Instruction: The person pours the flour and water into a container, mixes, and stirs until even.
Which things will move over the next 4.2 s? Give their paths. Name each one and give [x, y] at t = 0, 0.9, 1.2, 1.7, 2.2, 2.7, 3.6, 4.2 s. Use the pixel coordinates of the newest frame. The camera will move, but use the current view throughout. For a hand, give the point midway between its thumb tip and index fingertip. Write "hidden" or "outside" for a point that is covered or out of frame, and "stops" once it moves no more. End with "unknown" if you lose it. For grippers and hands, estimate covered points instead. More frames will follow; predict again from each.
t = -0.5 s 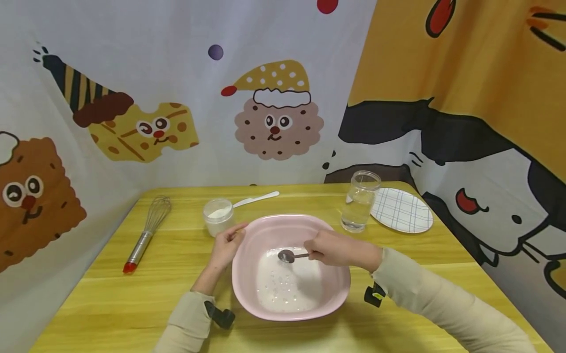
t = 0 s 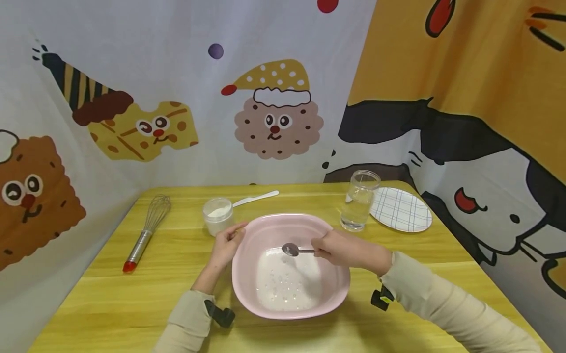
dark brown spoon: [302, 251] [307, 252] [311, 250] [354, 232] [371, 254] [363, 257] [358, 261] hidden
right hand: [319, 259] [321, 258] [328, 258] [382, 247] [392, 270] [383, 273] [379, 286] unknown

